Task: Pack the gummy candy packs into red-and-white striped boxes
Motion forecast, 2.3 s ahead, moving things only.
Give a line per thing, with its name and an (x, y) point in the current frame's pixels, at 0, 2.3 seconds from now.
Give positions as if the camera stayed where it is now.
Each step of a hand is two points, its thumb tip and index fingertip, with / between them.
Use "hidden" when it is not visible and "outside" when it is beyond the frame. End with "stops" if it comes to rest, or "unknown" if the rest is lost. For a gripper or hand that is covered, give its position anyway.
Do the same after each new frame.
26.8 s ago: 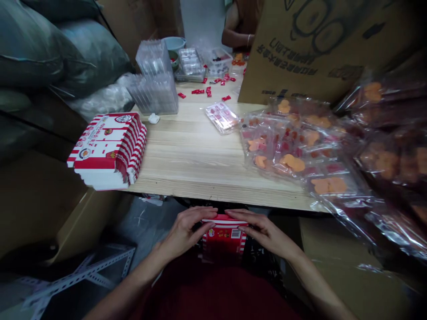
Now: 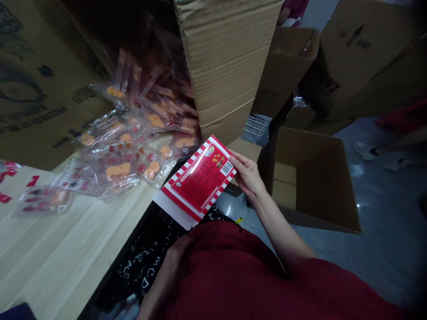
red-and-white striped candy box: (199, 180) (88, 267)
right hand: (229, 158)/(228, 151) (81, 235)/(89, 211)

